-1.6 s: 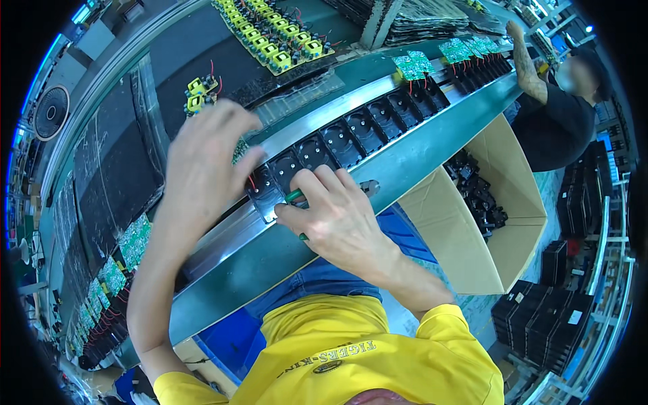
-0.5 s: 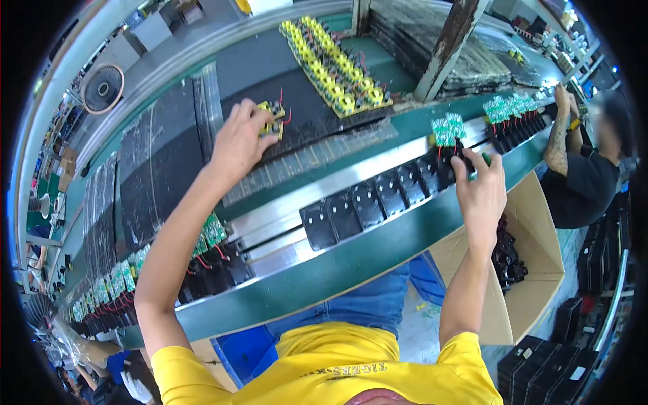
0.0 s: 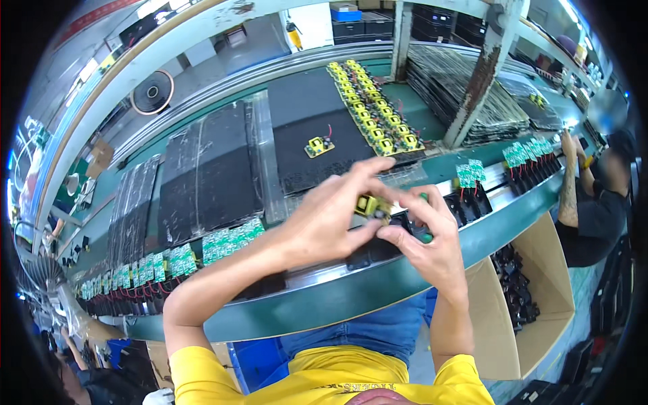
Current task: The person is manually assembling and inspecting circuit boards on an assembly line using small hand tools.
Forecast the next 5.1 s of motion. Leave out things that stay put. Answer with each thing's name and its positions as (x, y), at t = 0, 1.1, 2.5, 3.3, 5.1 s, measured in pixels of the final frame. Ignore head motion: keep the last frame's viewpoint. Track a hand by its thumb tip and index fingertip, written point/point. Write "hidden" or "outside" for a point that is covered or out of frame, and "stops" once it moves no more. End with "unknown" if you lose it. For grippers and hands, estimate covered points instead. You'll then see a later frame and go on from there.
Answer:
green-handled cutting pliers: (423, 221) (396, 264) (402, 259) (359, 233) (390, 266)
small circuit board with wires: (372, 208) (323, 238) (321, 239) hidden (332, 243)
left hand: (366, 223)/(383, 167) (341, 246)/(337, 245) (329, 242)/(329, 240) (332, 241)/(336, 241) (341, 238)/(341, 236)
right hand: (385, 229)/(388, 207) (367, 266)/(371, 252) (358, 260)/(365, 226) (383, 182)/(361, 196) (369, 267)/(369, 256)

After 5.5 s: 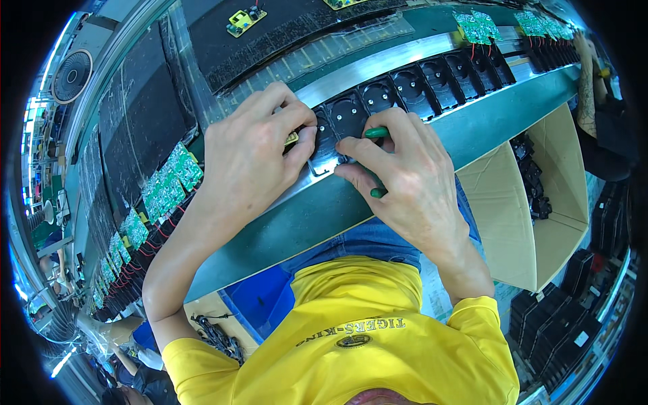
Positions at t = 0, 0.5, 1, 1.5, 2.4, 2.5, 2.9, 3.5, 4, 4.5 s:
green-handled cutting pliers: (383, 159) (382, 157) (341, 91) (323, 112) (383, 162) (435, 141) (460, 122) (454, 91) (463, 156) (463, 150)
small circuit board with wires: (291, 139) (305, 136) hidden hidden (266, 79) (233, 103) (199, 141) stops
small circuit board with wires: (246, 21) (246, 21) (246, 21) (246, 21) (246, 21) (246, 21) (246, 21) (335, 89) (359, 199) (318, 179)
black plastic housing: (325, 145) (327, 146) (333, 148) (333, 148) (316, 152) (276, 177) (242, 198) stops
left hand: (300, 129)/(301, 125) (308, 126)/(306, 125) (308, 133)/(303, 128) (322, 129)/(319, 118) (298, 140)/(316, 107) (266, 158)/(283, 124) (227, 107)/(234, 71) (340, 100)/(335, 4) (354, 232)/(368, 140) (366, 195)/(366, 152)
right hand: (350, 164)/(347, 148) (350, 164)/(343, 141) (355, 14)/(301, 26) (336, 41)/(311, 64) (355, 159)/(351, 144) (384, 141)/(384, 124) (404, 120)/(409, 96) (387, 111)/(389, 73) (421, 183)/(405, 116) (360, 181)/(361, 155)

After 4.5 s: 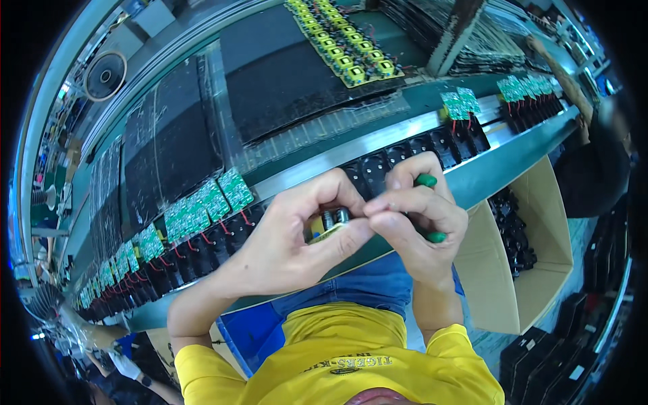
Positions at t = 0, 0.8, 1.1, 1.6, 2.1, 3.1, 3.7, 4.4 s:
green-handled cutting pliers: (429, 206) (396, 206) (393, 208) (394, 209) (356, 193) hidden (372, 152) (384, 154)
small circuit board with wires: (328, 223) (306, 170) (308, 166) (311, 169) hidden hidden hidden hidden
left hand: (361, 237)/(364, 207) (326, 176)/(318, 175) (326, 171)/(318, 170) (327, 175)/(318, 175) (300, 172)/(312, 167) (293, 172)/(313, 168) (326, 178)/(335, 178) (328, 179)/(336, 178)
right hand: (358, 225)/(360, 207) (368, 207)/(372, 194) (363, 209)/(367, 196) (363, 210)/(367, 198) (342, 181)/(360, 153) (400, 102)/(376, 110) (400, 102)/(368, 110) (411, 110)/(376, 104)

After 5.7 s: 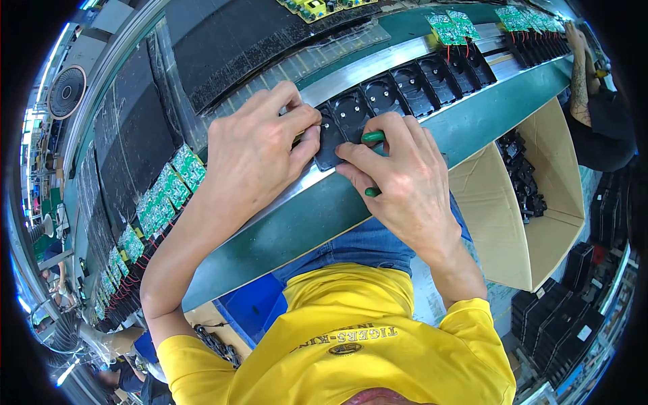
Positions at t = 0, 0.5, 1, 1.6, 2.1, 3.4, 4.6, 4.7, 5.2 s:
green-handled cutting pliers: (377, 158) (377, 158) (385, 113) (365, 128) (357, 134) hidden (388, 136) (382, 126) (375, 136)
small circuit board with wires: (288, 111) hidden hidden hidden hidden (143, 312) stops
small circuit board with wires: hidden hidden hidden hidden hidden hidden (250, 169) (249, 163) (223, 156)
black plastic housing: (327, 139) (329, 141) (254, 204) stops
left hand: (306, 126)/(304, 123) (312, 123)/(303, 123) (311, 132)/(307, 131) (278, 132)/(273, 99) (277, 124)/(282, 95) (308, 22)/(302, 3) (280, 163)/(300, 127) (278, 153)/(289, 130) (270, 128)/(265, 129)
right hand: (349, 164)/(347, 152) (348, 164)/(347, 152) (360, 61)/(317, 48) (265, 48)/(272, 71) (310, 137)/(317, 131) (451, 77)/(457, 73) (292, 144)/(288, 132) (290, 145)/(284, 136) (315, 148)/(311, 141)

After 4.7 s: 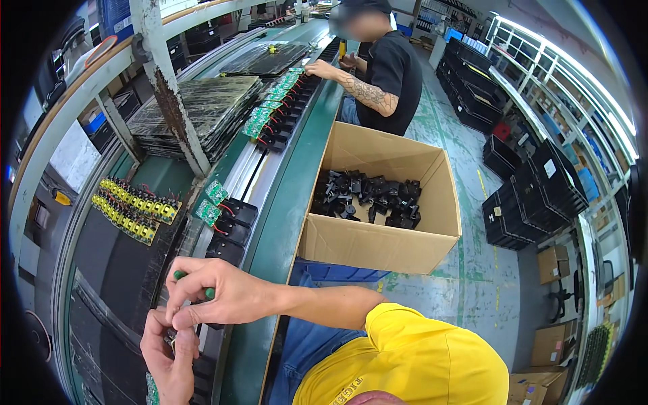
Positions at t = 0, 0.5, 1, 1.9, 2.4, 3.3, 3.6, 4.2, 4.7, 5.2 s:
green-handled cutting pliers: (202, 291) (208, 295) (243, 291) (244, 299) (244, 299) (198, 278) (188, 285) (217, 290) (239, 292) (240, 297)
small circuit board with wires: (172, 339) (161, 342) (179, 321) (182, 322) (183, 323) hidden hidden hidden (196, 322) (195, 320)
left hand: (183, 330)/(180, 317) (173, 321)/(172, 323) (191, 315)/(188, 317) (190, 317)/(188, 319) (192, 318)/(189, 320) (197, 322)/(198, 317) (198, 319)/(200, 317) (197, 318)/(198, 317) (202, 320)/(197, 314) (198, 309)/(197, 311)
right hand: (177, 322)/(173, 320) (190, 318)/(186, 316) (230, 309)/(220, 300) (231, 313)/(224, 307) (231, 313)/(225, 308) (181, 232)/(171, 261) (173, 237)/(164, 261) (168, 264)/(164, 277) (233, 311)/(224, 305) (233, 313)/(225, 307)

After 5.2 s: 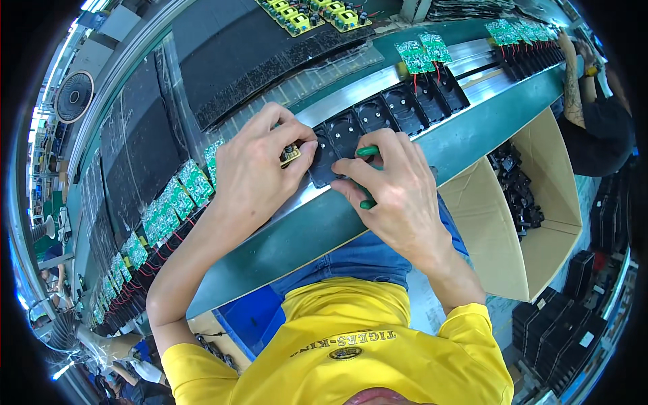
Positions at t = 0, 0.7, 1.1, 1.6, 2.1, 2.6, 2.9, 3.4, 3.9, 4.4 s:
green-handled cutting pliers: (370, 172) (369, 175) (371, 171) (367, 171) (364, 170) (369, 172) (370, 172) (370, 172) (339, 110) (322, 126)
left hand: (305, 145)/(302, 146) (305, 144)/(305, 143) (306, 143)/(306, 139) (312, 147)/(308, 147) (311, 141)/(309, 143) (307, 146)/(307, 144) (308, 145)/(308, 144) (309, 146)/(305, 147) (314, 156)/(307, 154) (309, 153)/(307, 150)
right hand: (343, 180)/(342, 168) (343, 180)/(343, 166) (343, 179)/(342, 165) (338, 178)/(338, 166) (343, 182)/(341, 168) (345, 182)/(344, 168) (345, 180)/(342, 167) (341, 186)/(333, 165) (367, 36)/(310, 61) (322, 51)/(300, 76)

